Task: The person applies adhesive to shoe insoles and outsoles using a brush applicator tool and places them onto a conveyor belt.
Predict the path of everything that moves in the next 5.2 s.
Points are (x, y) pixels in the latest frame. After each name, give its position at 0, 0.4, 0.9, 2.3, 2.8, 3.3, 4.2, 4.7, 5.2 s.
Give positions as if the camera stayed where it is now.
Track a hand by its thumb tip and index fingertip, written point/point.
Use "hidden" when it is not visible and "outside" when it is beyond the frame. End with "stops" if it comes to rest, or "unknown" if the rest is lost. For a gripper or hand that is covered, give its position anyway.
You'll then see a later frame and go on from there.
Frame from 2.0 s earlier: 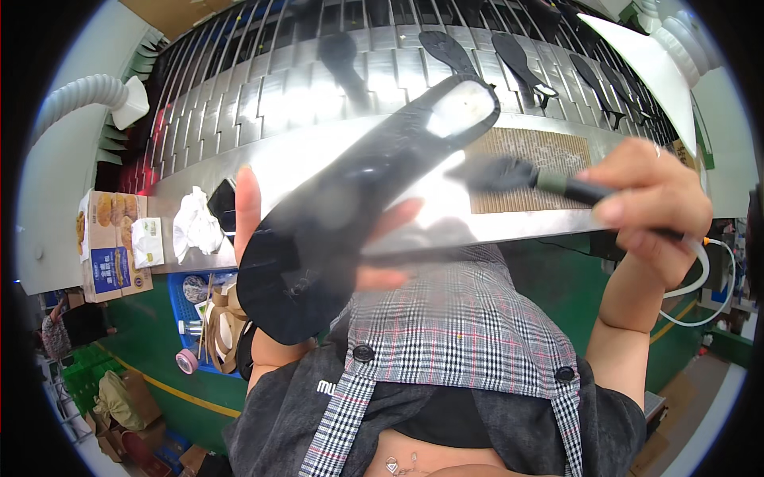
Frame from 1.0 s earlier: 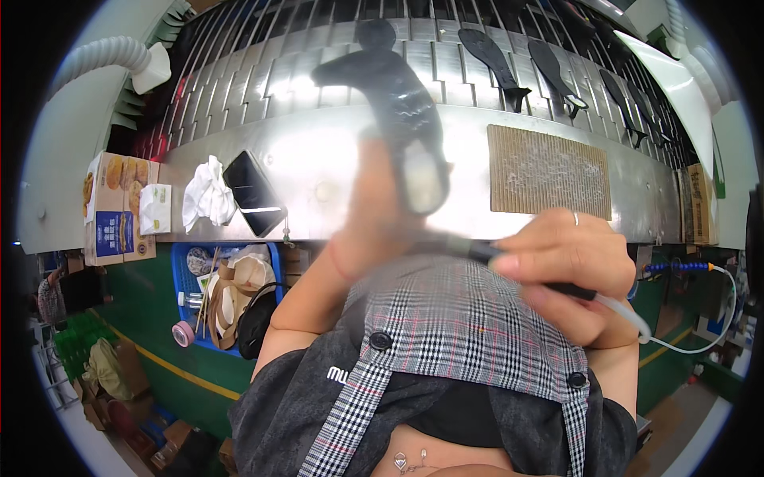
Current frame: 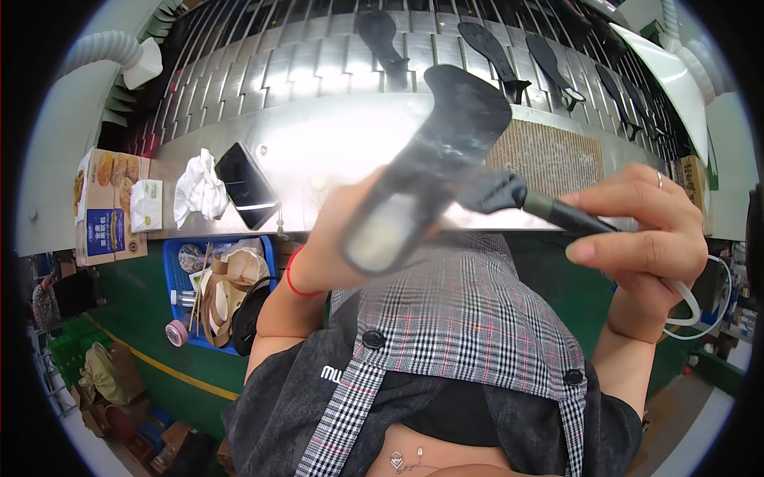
black high-heel insole with white heel patch: (432, 161) (411, 82) (330, 43) (310, 72) stops
black glue brush applicator with hose: (552, 211) (490, 232) (531, 141) hidden hidden (595, 189) (568, 180) stops
left hand: (430, 252)/(431, 176) (416, 194)/(421, 156) (352, 47)/(339, 43) unknown
right hand: (602, 274)/(592, 257) (526, 288)/(523, 243) (603, 162)/(559, 137) unknown

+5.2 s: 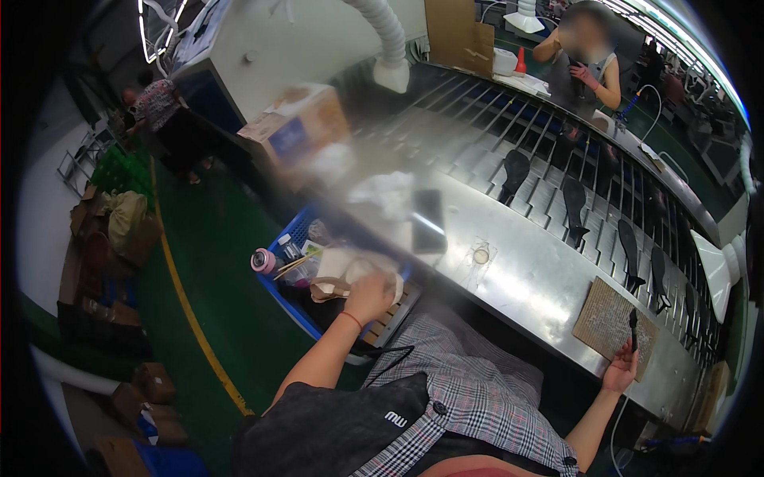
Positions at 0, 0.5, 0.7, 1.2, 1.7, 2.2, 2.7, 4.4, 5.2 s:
black glue brush applicator with hose: (634, 332) (633, 330) (633, 329) (633, 327) (632, 325) (631, 325) (631, 322) stops
left hand: (392, 296)/(387, 275) (390, 294)/(385, 274) (389, 293)/(384, 273) (386, 290)/(381, 276) (387, 293)/(380, 271) (387, 292)/(380, 270) (385, 290)/(378, 269) (378, 287)/(372, 266) (374, 284)/(368, 263)

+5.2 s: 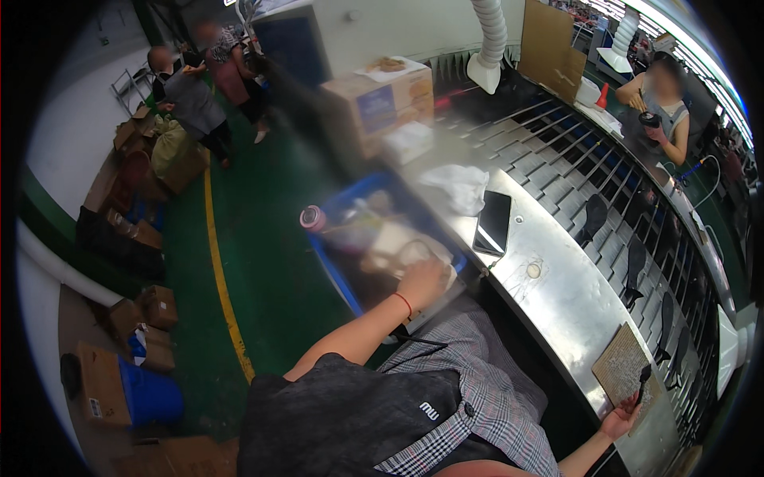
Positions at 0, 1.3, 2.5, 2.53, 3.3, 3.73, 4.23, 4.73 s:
black glue brush applicator with hose: (642, 385) (640, 382) (638, 371) (638, 370) (624, 363) (615, 377) (616, 393) (622, 381)
left hand: (442, 289)/(441, 265) (436, 277)/(434, 264) (323, 395)/(334, 378) (311, 412)/(324, 391) (334, 319)/(337, 289) (522, 267)/(547, 250) (428, 111)/(420, 85) (492, 157)/(494, 118)
right hand: (639, 406)/(638, 394) (638, 403)/(636, 389) (639, 392)/(634, 379) (641, 392)/(635, 380) (625, 388)/(624, 377) (620, 399)/(618, 385) (619, 409)/(619, 398) (626, 393)/(626, 383)

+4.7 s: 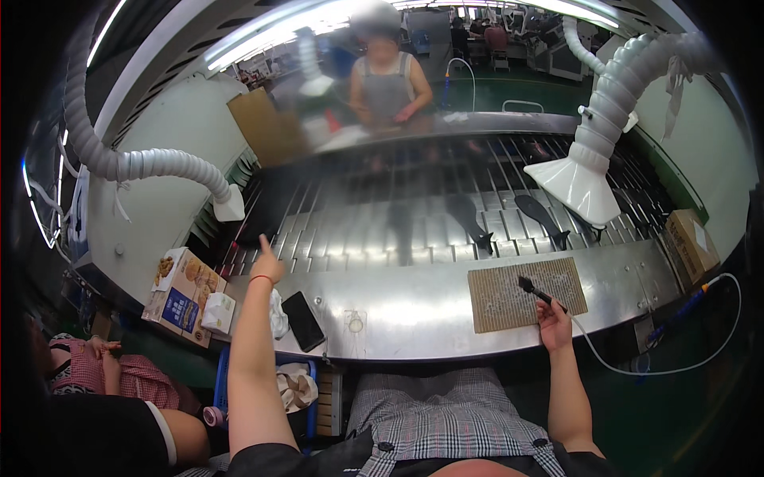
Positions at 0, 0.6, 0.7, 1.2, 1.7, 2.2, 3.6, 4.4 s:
black glue brush applicator with hose: (541, 295) (540, 289) (541, 290) (541, 286) (540, 286) (538, 286) (532, 276) (527, 264)
left hand: (280, 265)/(256, 235) (432, 357)/(429, 332) (433, 358)/(430, 333) (426, 360)/(428, 338) (418, 362)/(425, 340) (417, 361)/(423, 340) (417, 362)/(425, 331) (340, 252)/(308, 235)
right hand: (555, 297)/(546, 292) (553, 293)/(545, 288) (554, 293)/(545, 288) (557, 293)/(549, 289) (556, 293)/(548, 288) (555, 292)/(548, 288) (547, 280)/(542, 278) (540, 269)/(535, 267)

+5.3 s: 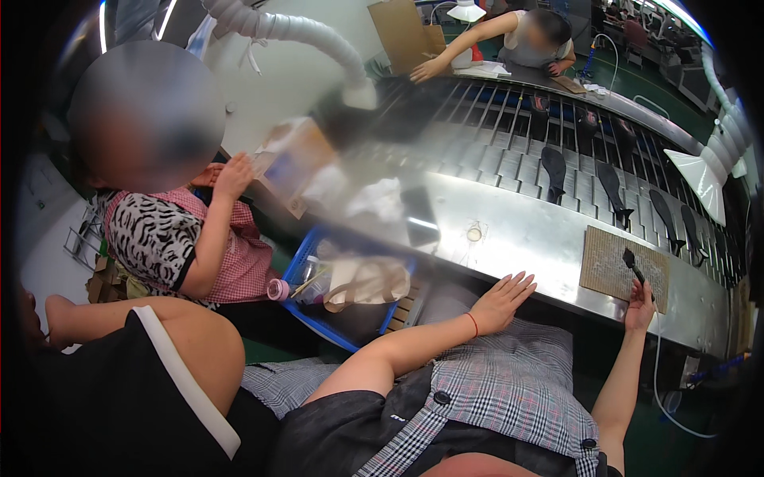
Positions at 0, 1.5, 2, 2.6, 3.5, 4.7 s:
black glue brush applicator with hose: (637, 273) (623, 265) (607, 260) (607, 267) stops
black outsole with grid pattern: hidden hidden hidden hidden (381, 148) (576, 248)
left hand: (512, 311)/(534, 283) (514, 298)/(524, 272) (339, 207)/(336, 198) (372, 169)/(368, 166) (383, 151)/(386, 162) (553, 224)/(588, 226)
right hand: (647, 284)/(643, 279) (636, 270)/(627, 270) (621, 271)/(612, 270) (596, 264)/(584, 268) (511, 214)/(512, 199) (657, 308)/(681, 296)

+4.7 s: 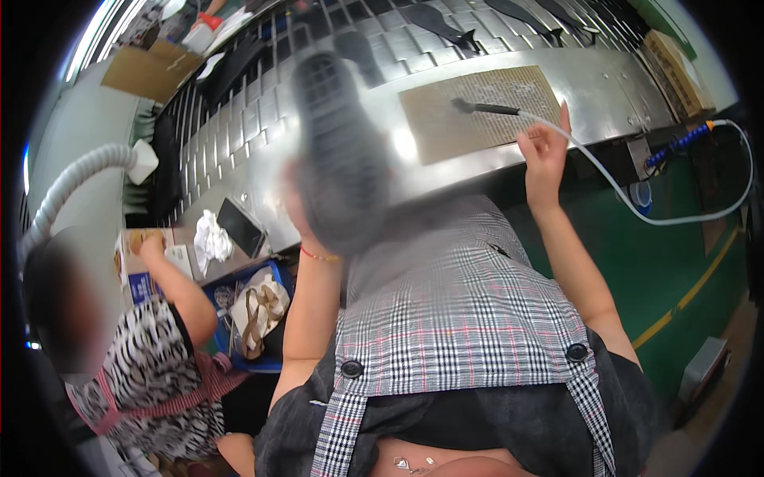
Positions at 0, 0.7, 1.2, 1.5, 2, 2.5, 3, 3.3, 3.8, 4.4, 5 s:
black glue brush applicator with hose: (487, 109) (373, 101) (451, 18) (427, 37) (366, 76) (327, 95) (338, 112) (355, 129) (354, 188) (360, 237) (355, 175)
black outsole with grid pattern: (338, 153) (314, 188) (323, 174) (328, 167) (336, 155) (327, 169) (330, 168) (333, 165) (334, 165) (313, 172) (344, 187)
left hand: (289, 155)/(341, 118) (256, 205)/(307, 158) unknown
right hand: (516, 137)/(547, 109) (432, 92)/(398, 81) outside (438, 21)/(423, 27) (373, 81)/(379, 71) (324, 108)/(334, 89) (346, 123)/(346, 99) (358, 145)/(360, 122) (361, 198)/(356, 178) (366, 248)/(359, 227) (360, 204)/(350, 206)

